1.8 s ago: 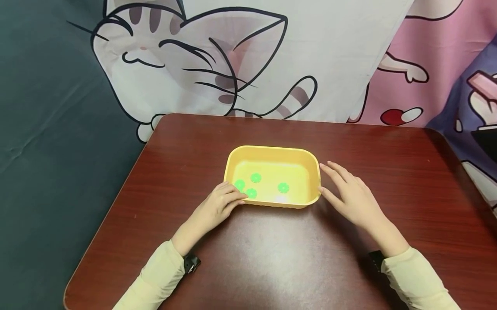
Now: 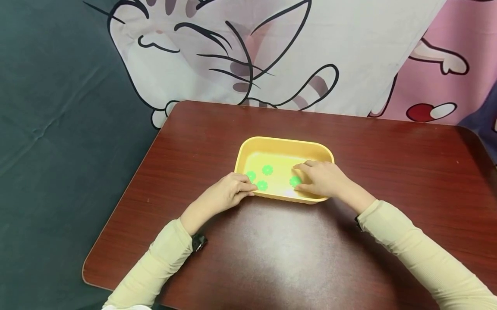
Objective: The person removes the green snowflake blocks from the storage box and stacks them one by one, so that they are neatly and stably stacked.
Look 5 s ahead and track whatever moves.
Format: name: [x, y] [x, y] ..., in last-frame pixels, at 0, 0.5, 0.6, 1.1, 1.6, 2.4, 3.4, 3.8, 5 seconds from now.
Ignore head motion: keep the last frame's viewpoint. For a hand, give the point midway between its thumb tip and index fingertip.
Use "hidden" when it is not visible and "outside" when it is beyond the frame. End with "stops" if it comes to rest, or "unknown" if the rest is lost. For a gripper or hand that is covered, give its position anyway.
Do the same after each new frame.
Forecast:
green snowflake block: [295, 182] [295, 182] [295, 182] [294, 181] [295, 182] [293, 180] [339, 164] [351, 173] [345, 185]
right hand: [295, 179] [295, 179] [295, 180] [293, 184] [294, 183] [292, 184] [338, 168] [351, 176] [344, 189]

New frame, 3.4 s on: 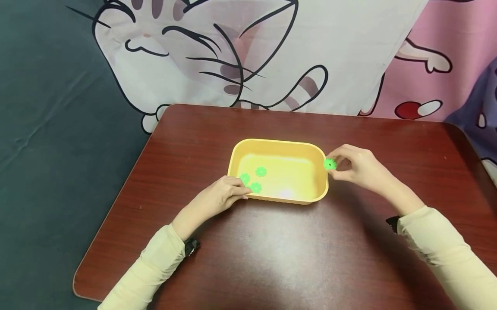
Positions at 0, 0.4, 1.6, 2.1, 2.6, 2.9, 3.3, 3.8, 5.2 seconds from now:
green snowflake block: [330, 164] [342, 172] [337, 185] stops
right hand: [329, 168] [342, 175] [336, 188] [337, 185] [334, 159] [318, 151] [273, 160] [256, 171] [256, 174]

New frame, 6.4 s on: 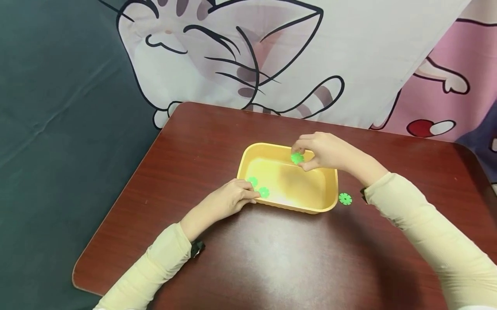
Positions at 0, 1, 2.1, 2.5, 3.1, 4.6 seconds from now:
green snowflake block: [297, 158] [352, 181] [347, 196] stops
right hand: [298, 160] [352, 184] [346, 200] [346, 200] [347, 187] [259, 164]

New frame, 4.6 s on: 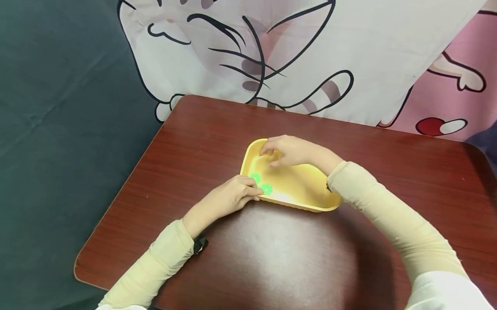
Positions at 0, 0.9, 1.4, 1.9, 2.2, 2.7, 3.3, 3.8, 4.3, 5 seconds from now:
green snowflake block: [256, 177] [256, 176] [259, 175] [261, 172] [271, 164] [299, 161] [350, 170] [363, 186] [354, 195] [353, 196]
right hand: [264, 161] [254, 178] [257, 176] [260, 173] [268, 164] [297, 164] [348, 173] [362, 189] [353, 198] [351, 199]

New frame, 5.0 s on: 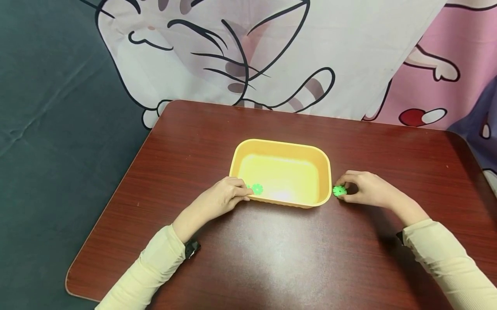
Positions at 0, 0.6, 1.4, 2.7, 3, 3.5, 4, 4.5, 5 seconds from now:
green snowflake block: [257, 189] [257, 189] [257, 189] [257, 189] [253, 189] [253, 189] [252, 189] [256, 182] [272, 173]
right hand: [338, 193] [341, 190] [311, 155] [254, 191] [254, 191] [253, 190] [252, 190] [257, 186] [272, 176]

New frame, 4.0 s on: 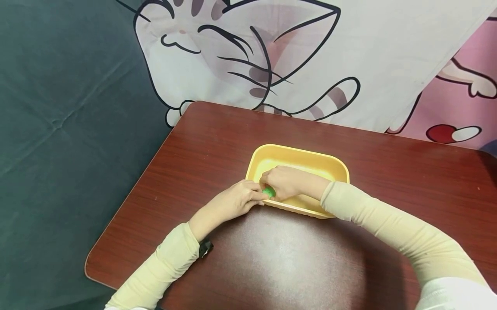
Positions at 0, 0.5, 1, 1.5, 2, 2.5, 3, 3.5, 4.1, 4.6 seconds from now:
green snowflake block: [269, 192] [273, 186] [291, 178] [327, 175] [359, 185] [364, 200] [359, 202] stops
right hand: [269, 193] [274, 190] [291, 181] [326, 179] [357, 189] [364, 204] [360, 206] [362, 203] [359, 186] [309, 163]

